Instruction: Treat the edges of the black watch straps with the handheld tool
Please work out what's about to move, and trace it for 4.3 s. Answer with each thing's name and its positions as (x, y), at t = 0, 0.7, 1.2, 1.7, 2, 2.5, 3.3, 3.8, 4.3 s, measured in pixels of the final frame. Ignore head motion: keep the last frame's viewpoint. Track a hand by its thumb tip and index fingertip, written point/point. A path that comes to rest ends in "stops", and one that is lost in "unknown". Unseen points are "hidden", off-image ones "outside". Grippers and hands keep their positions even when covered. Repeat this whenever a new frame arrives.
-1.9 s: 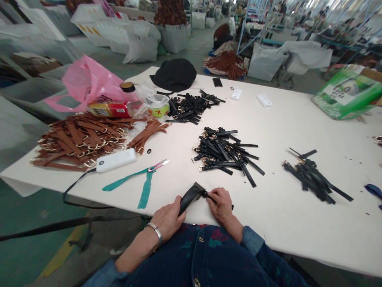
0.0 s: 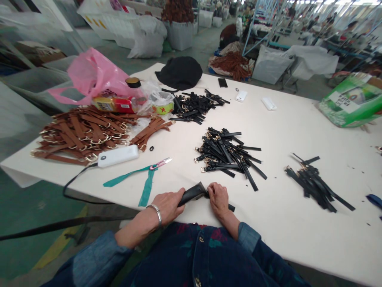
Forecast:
black handheld trimmer: (191, 194) (190, 198) (195, 197) (189, 199) (193, 199) (197, 194) (200, 204) (196, 204) (192, 206)
left hand: (183, 206)/(183, 198) (183, 212)/(181, 203) (188, 211)/(185, 200) (182, 213)/(180, 203) (188, 213)/(185, 203) (190, 208)/(187, 200) (191, 217)/(192, 207) (186, 217)/(186, 208) (182, 218)/(182, 209)
right hand: (210, 188)/(209, 190) (207, 201)/(209, 196) (208, 202)/(211, 197) (209, 203)/(210, 198) (209, 203)/(210, 198) (214, 205)/(213, 200) stops

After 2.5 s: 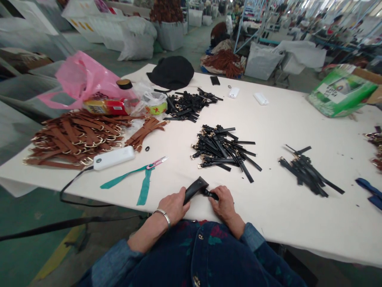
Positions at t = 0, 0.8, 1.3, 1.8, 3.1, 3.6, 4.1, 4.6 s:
black handheld trimmer: (195, 189) (198, 198) (193, 197) (190, 200) (198, 202) (187, 206) (193, 199) (199, 198)
left hand: (188, 202)/(185, 195) (189, 211)/(189, 201) (185, 211)/(184, 202) (180, 211)/(180, 204) (189, 215)/(186, 208) (180, 217)/(178, 210) (186, 211)/(183, 205) (191, 211)/(187, 203)
right hand: (212, 198)/(211, 194) (212, 200)/(211, 189) (212, 201)/(211, 190) (213, 200)/(211, 192) (216, 205)/(214, 203) (215, 205)/(212, 199) stops

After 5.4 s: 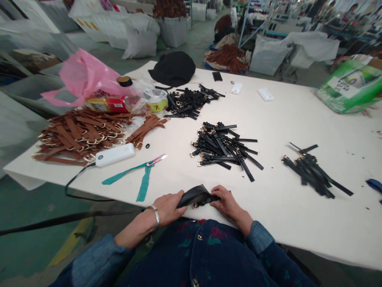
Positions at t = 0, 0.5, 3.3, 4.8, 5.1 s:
black handheld trimmer: (193, 196) (181, 208) (188, 200) (209, 192) (210, 189)
black watch strap with buckle: hidden hidden (258, 181) (231, 192) (232, 192)
left hand: (185, 208)/(182, 202) (173, 221)/(172, 215) (182, 210)/(182, 202) (203, 204)/(199, 197) (206, 200)/(201, 194)
right hand: (213, 204)/(210, 197) (215, 204)/(210, 198) (257, 182)/(253, 180) (228, 194)/(226, 187) (229, 194)/(226, 187)

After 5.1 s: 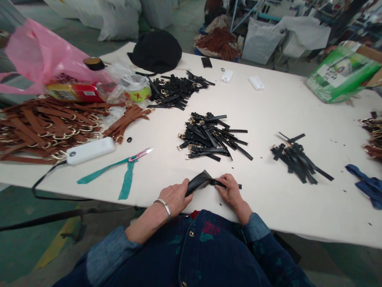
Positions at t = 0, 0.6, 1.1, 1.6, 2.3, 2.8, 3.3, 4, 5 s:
left hand: (193, 194)/(188, 188) (191, 196)/(186, 190) (190, 196)/(185, 191) (194, 197)/(190, 190) (190, 199)/(185, 194) (191, 197)/(185, 192) (190, 201)/(185, 195) (192, 199)/(188, 193) (194, 198)/(190, 192)
right hand: (217, 186)/(215, 180) (216, 187)/(215, 178) (214, 186)/(214, 181) (215, 185)/(214, 180) (218, 186)/(214, 185) (217, 182)/(217, 186) (215, 176)/(215, 177) (215, 188)/(215, 181) (217, 187)/(216, 182)

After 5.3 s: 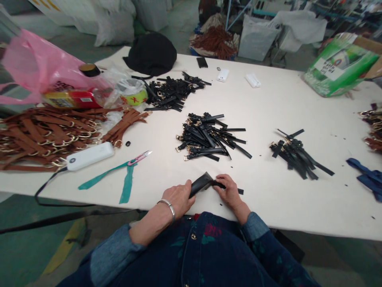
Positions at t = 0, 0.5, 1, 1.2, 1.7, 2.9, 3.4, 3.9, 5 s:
black handheld trimmer: (200, 184) (201, 178) (196, 190) (200, 185) (207, 192) (203, 181) (196, 193) (203, 188) (193, 187)
left hand: (194, 197)/(189, 190) (199, 191)/(192, 185) (191, 202)/(186, 196) (195, 199)/(189, 193) (201, 206)/(198, 198) (198, 195)/(192, 190) (191, 207)/(186, 200) (198, 201)/(192, 195) (187, 198)/(183, 192)
right hand: (215, 187)/(214, 181) (215, 188)/(215, 181) (220, 189)/(219, 182) (220, 188)/(219, 182) (222, 189)/(220, 182) (220, 187)/(220, 182) (220, 191)/(218, 190) stops

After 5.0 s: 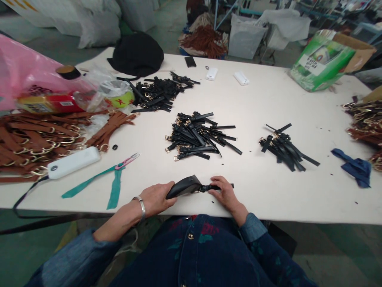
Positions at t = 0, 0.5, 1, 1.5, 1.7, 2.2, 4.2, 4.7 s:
black handheld trimmer: (183, 187) (189, 186) (195, 185) (189, 186) (197, 186) (190, 191) hidden hidden
black watch strap with buckle: hidden hidden hidden hidden hidden hidden (223, 142) (234, 141)
left hand: (176, 198)/(173, 193) (182, 196)/(180, 190) (188, 195)/(185, 189) (182, 197)/(180, 190) (187, 198)/(185, 191) (182, 204)/(180, 197) unknown

